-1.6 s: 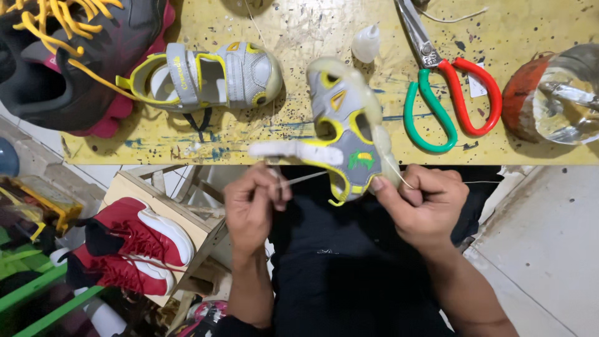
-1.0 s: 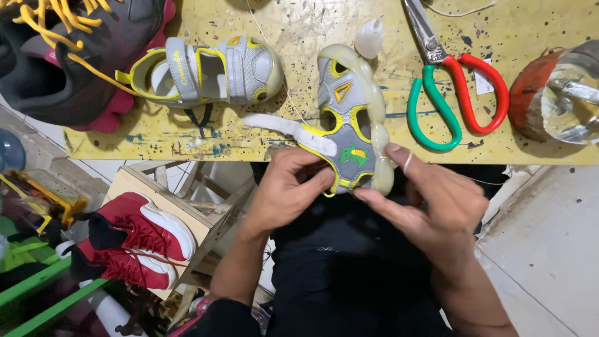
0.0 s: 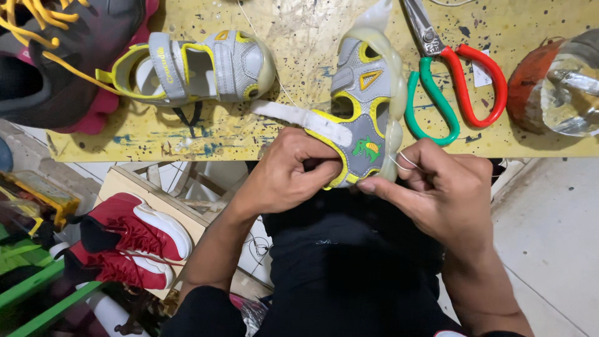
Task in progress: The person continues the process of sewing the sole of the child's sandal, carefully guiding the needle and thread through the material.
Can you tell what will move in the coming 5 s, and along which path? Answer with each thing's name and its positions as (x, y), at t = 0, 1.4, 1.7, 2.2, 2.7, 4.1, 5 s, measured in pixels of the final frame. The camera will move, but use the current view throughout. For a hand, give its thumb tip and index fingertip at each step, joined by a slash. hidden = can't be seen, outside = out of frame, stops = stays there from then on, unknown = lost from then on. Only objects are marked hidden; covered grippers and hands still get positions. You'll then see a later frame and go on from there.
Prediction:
grey and yellow child's sandal: (365, 112) (389, 116) (395, 111) (391, 109) (388, 108) (402, 111) (418, 128)
white sewing thread: (404, 162) (377, 180) (451, 159) (290, 127) (290, 127) (290, 127) (287, 160)
wooden-handled stitching awl: hidden hidden (472, 207) (411, 178) (399, 186) (425, 196) hidden
left hand: (334, 162)/(314, 179) (361, 198)/(337, 168) (371, 179)/(367, 169) (359, 180)/(354, 162) (363, 176)/(359, 162) (377, 177)/(378, 171) (359, 200)/(372, 178)
right hand: (361, 180)/(412, 180) (363, 196)/(359, 196) (445, 202)/(458, 168) (427, 213)/(412, 174) (401, 178)/(390, 166) (404, 176)/(414, 144) (410, 179)/(426, 173)

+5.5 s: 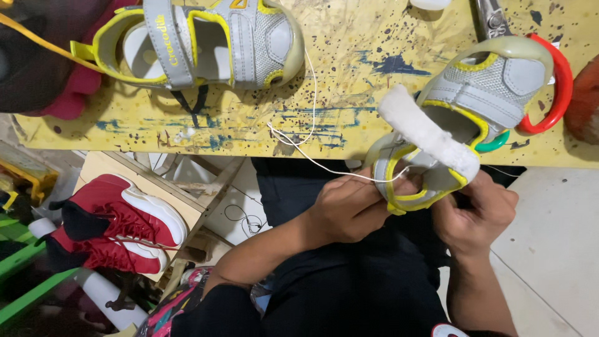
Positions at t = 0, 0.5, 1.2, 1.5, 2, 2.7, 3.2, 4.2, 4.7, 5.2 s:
grey and yellow child's sandal: (459, 124) (458, 123) (457, 122) (456, 121) (454, 120) (453, 120) (453, 121) (450, 120) (435, 124) (443, 138)
white sewing thread: (314, 161) (312, 161) (311, 159) (311, 161) (311, 162) (310, 161) (310, 161) (310, 162) (307, 185) (297, 158)
left hand: (392, 199)/(410, 189) (395, 198)/(413, 190) (396, 201)/(410, 193) (394, 200)/(413, 190) (395, 197)/(413, 191) (394, 198)/(414, 190) (392, 195)/(413, 190) (401, 195)/(414, 187) (418, 263)/(420, 249) (421, 206)/(420, 200)
right hand: (447, 181)/(451, 187) (448, 184)/(456, 194) (445, 183)/(457, 174) (438, 181)/(456, 172) (433, 176)/(458, 174) (434, 176)/(459, 176) (437, 176)/(451, 170) (428, 170)/(454, 171) (456, 200)/(487, 183) (490, 199)/(496, 186)

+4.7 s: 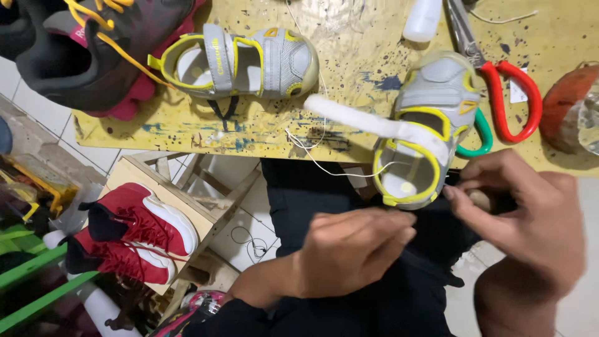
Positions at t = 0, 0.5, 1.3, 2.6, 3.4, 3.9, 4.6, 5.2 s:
grey and yellow child's sandal: (426, 129) (430, 135) (433, 145) (436, 131) (431, 135) (433, 139) (417, 132) (417, 131)
white sewing thread: (318, 166) (310, 150) (352, 121) (355, 130) (499, 198) (465, 201) (444, 175) (445, 177)
wooden-handled stitching awl: (477, 198) hidden hidden hidden (505, 248) (493, 229) hidden hidden
left hand: (409, 228)/(411, 217) (413, 187)/(413, 186) (421, 200)/(419, 200) (447, 215)/(407, 185) (400, 177)/(399, 184) (384, 169)/(375, 174) (375, 170)/(362, 177) (380, 167)/(376, 183)
right hand: (447, 193)/(472, 178) (474, 189)/(480, 179) (469, 200)/(493, 198) (476, 194)/(466, 186) (542, 220)/(534, 212) (501, 225)/(486, 219) (455, 186)/(454, 176) (467, 181)/(457, 181)

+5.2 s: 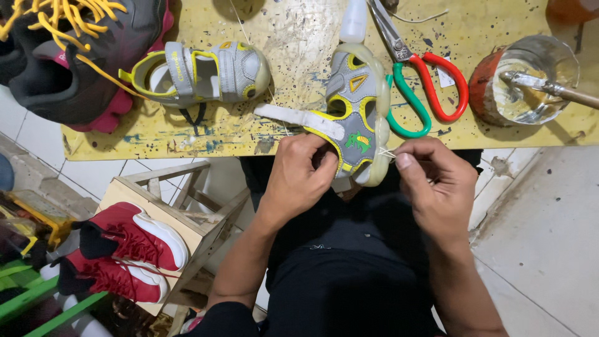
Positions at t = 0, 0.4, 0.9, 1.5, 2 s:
white sewing thread: (387, 154) (400, 149) (392, 148) (424, 177) (385, 160)
left hand: (328, 150)/(327, 165) (330, 151)/(324, 164) (331, 151)/(318, 162) (325, 150)/(311, 159) (323, 148)/(316, 157)
right hand: (403, 153)/(396, 155) (399, 155)/(399, 149) (402, 153)/(395, 167) (508, 221)/(512, 219) (357, 171)/(390, 168)

